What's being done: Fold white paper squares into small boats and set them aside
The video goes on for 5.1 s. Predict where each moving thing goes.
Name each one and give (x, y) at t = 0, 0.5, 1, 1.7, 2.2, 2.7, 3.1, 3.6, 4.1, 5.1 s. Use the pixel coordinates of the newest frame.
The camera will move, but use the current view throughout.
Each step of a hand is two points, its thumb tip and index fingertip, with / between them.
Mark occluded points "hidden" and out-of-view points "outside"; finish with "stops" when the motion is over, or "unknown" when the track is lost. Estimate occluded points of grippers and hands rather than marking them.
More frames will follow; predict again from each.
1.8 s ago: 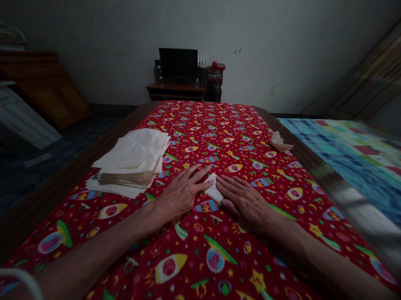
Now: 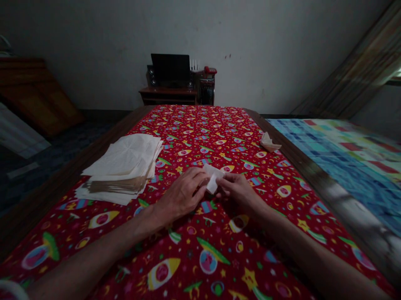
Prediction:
left hand: (206, 185)/(213, 180) (201, 195)/(212, 194) (198, 198)/(213, 197) (204, 193)/(206, 184) (203, 187)/(205, 186) (201, 180)/(199, 184) (201, 178)/(199, 182) (201, 180)/(209, 171) (208, 194)/(216, 180) (203, 195)/(210, 181)
right hand: (215, 178)/(217, 185) (227, 187)/(223, 189) (223, 191)/(217, 190) (223, 193)/(215, 186) (222, 189)/(216, 184) (220, 177)/(221, 183) (219, 177)/(224, 183) (218, 177)/(223, 183) (219, 176)/(223, 181) (224, 190)/(216, 182)

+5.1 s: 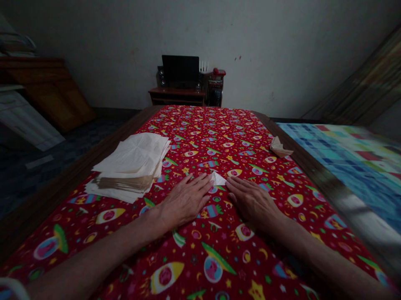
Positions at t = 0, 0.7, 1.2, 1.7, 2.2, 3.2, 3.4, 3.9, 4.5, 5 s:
folded white paper boat: (217, 180) (214, 179) (210, 179) (207, 179) (208, 180) (212, 187) (212, 189) (212, 192) stops
left hand: (209, 198)/(216, 185) (198, 189)/(204, 181) (203, 185)/(208, 180) (211, 185)/(208, 167) (206, 186)/(211, 170) (203, 188)/(215, 176) (204, 189)/(213, 181) (204, 195)/(210, 191) (200, 205)/(213, 201) (197, 201)/(208, 197)
right hand: (230, 195)/(223, 185) (224, 188)/(227, 190) (220, 186)/(219, 185) (217, 185)/(213, 185) (216, 187)/(213, 185) (219, 188)/(218, 187) (219, 187)/(217, 188) (225, 198)/(217, 193) (227, 211)/(215, 203) (223, 203)/(217, 198)

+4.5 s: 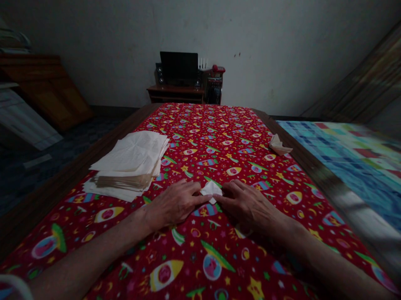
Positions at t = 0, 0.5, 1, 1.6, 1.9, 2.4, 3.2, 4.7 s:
folded white paper boat: (212, 191) (212, 191) (214, 192) (216, 196) (215, 197) (216, 197) (216, 185) (220, 186)
left hand: (199, 204)/(212, 199) (196, 199)/(207, 195) (209, 187)/(207, 187) (217, 185)/(216, 189) (216, 184)/(216, 189) (215, 184)/(213, 191) (201, 173)/(200, 178) (198, 195)/(221, 188)
right hand: (226, 209)/(215, 201) (222, 201)/(217, 196) (217, 197)/(219, 184) (219, 185)/(217, 190) (219, 184)/(219, 192) (220, 185)/(221, 192) (234, 175)/(233, 181) (231, 190)/(223, 185)

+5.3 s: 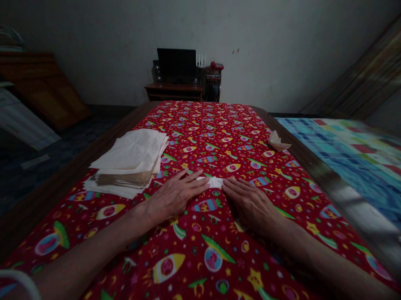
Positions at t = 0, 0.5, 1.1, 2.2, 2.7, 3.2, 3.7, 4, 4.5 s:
folded white paper boat: (214, 182) (213, 181) (214, 181) (215, 185) (213, 186) (223, 196) (222, 193) (220, 193) (220, 196)
left hand: (191, 193)/(210, 187) (187, 186)/(200, 186) (204, 176)/(203, 171) (204, 179)/(201, 168) (212, 181)/(211, 183) (220, 185)/(220, 186) (218, 187)/(212, 199) (214, 187)/(211, 198) (209, 189)/(206, 197)
right hand: (235, 200)/(220, 187) (234, 195)/(225, 190) (231, 190)/(230, 197) (233, 188)/(232, 191) (231, 190)/(231, 196) (226, 190)/(229, 198) (228, 188)/(230, 196) stops

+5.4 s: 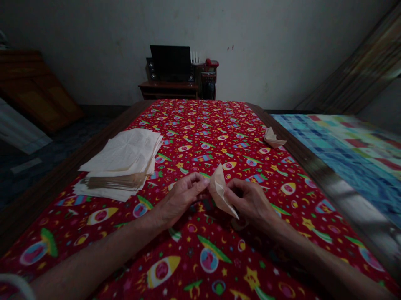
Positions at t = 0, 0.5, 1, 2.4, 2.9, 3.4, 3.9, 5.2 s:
folded white paper boat: (220, 191) (218, 193) (216, 193) (291, 124) (278, 134) (278, 136) (277, 137) (271, 136)
left hand: (214, 182)/(207, 187) (214, 188)/(206, 181) (214, 190)/(208, 183) (200, 184)/(202, 174) (203, 185)/(206, 182) (203, 186)/(207, 183) stops
right hand: (224, 190)/(226, 199) (223, 191)/(223, 198) (222, 195)/(220, 197) (294, 120)/(292, 124) (284, 130)/(284, 133) unknown

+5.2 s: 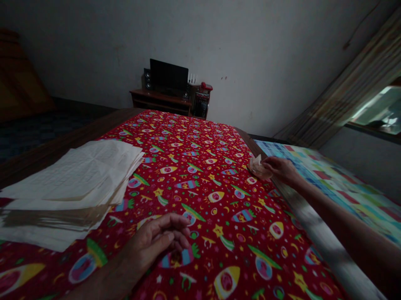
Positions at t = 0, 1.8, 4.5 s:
folded white paper boat: (258, 166) (256, 166) (267, 170)
white paper square: (81, 170) (81, 170) (93, 169)
left hand: (180, 231)/(188, 227) (182, 232)/(191, 229) (65, 181)/(67, 180)
right hand: (265, 165)/(262, 166) (254, 170)/(256, 167) (244, 214)/(240, 213)

